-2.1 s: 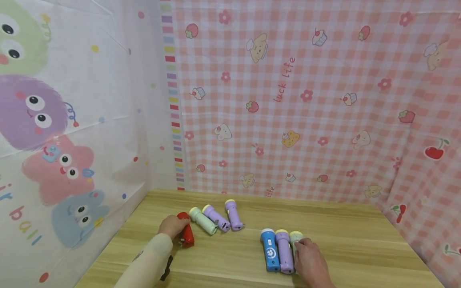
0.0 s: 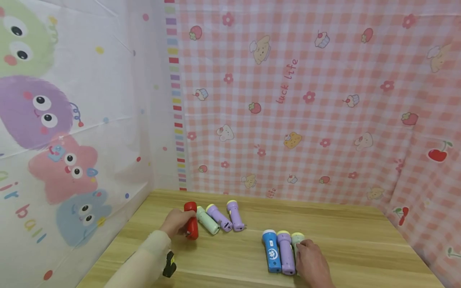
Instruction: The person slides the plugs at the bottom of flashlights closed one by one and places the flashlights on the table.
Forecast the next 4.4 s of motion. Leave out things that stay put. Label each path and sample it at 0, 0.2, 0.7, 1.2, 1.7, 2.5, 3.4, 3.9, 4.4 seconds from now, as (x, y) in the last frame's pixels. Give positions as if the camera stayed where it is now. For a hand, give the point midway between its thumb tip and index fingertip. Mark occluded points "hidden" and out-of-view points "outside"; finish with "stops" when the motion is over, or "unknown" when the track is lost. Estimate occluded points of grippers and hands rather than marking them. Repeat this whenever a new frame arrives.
red flashlight: (192, 221) (196, 219) (207, 216) (220, 219) (229, 220) (237, 221) (243, 222) (248, 222) (249, 222)
left hand: (193, 215) (197, 211) (207, 209) (221, 212) (228, 212) (236, 214) (242, 213) (247, 214) (247, 213)
right hand: (293, 244) (294, 244) (294, 244) (293, 244) (293, 244) (295, 240) (277, 228) (262, 232) (249, 237)

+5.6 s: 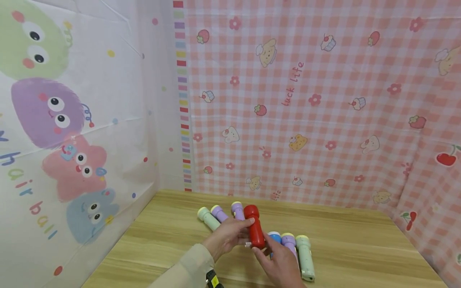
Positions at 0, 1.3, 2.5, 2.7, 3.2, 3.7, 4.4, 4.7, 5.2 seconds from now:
red flashlight: (254, 227) (253, 228) (250, 227) (250, 227) (250, 228) (250, 230) (251, 234) (251, 237) (254, 243)
left hand: (252, 218) (251, 219) (248, 218) (248, 218) (248, 220) (248, 222) (249, 225) (249, 227) (253, 233)
right hand: (254, 234) (255, 236) (261, 237) (263, 238) (270, 238) (280, 238) (290, 243) (291, 245) (289, 247)

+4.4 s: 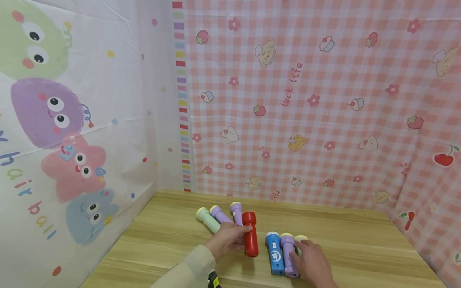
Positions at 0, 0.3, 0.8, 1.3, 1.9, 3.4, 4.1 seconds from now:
red flashlight: (250, 234) (251, 237) (253, 243) (255, 246) (255, 250) (259, 252) (259, 252)
left hand: (248, 225) (249, 227) (252, 233) (254, 237) (253, 240) stops

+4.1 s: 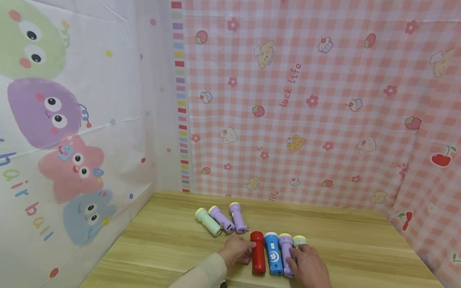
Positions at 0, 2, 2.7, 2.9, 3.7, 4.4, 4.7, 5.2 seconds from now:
left hand: (251, 242) (229, 210) (215, 205) (213, 206) (209, 211) (209, 213) (207, 214) (205, 220)

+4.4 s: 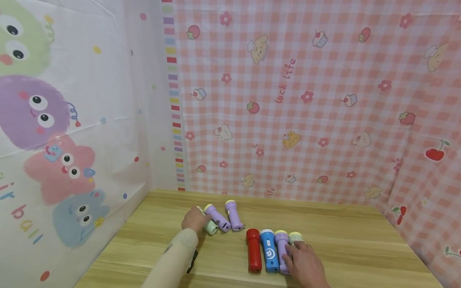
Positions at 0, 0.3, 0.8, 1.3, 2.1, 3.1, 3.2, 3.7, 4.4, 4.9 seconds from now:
pale green flashlight: (207, 224) (207, 223) (202, 223) (198, 225) (197, 227) (196, 228) (196, 228) (194, 228) (195, 223) (203, 222)
left hand: (204, 211) (203, 212) (200, 218) (195, 221) (196, 220) (195, 222) (197, 222) (196, 223) (197, 219) (205, 217)

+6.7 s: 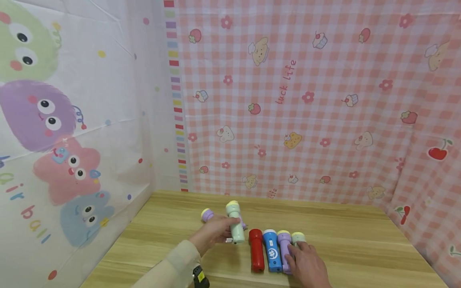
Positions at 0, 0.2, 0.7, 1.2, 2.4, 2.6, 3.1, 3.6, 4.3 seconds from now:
pale green flashlight: (236, 222) (236, 222) (236, 221) (236, 222) (243, 223) (244, 224) (246, 224) (247, 225) (249, 227)
left hand: (237, 219) (238, 219) (238, 218) (239, 218) (244, 218) (245, 218) (246, 219) (248, 220) (250, 222)
right hand: (284, 247) (284, 247) (284, 245) (276, 237) (254, 238) (253, 238) (250, 236) stops

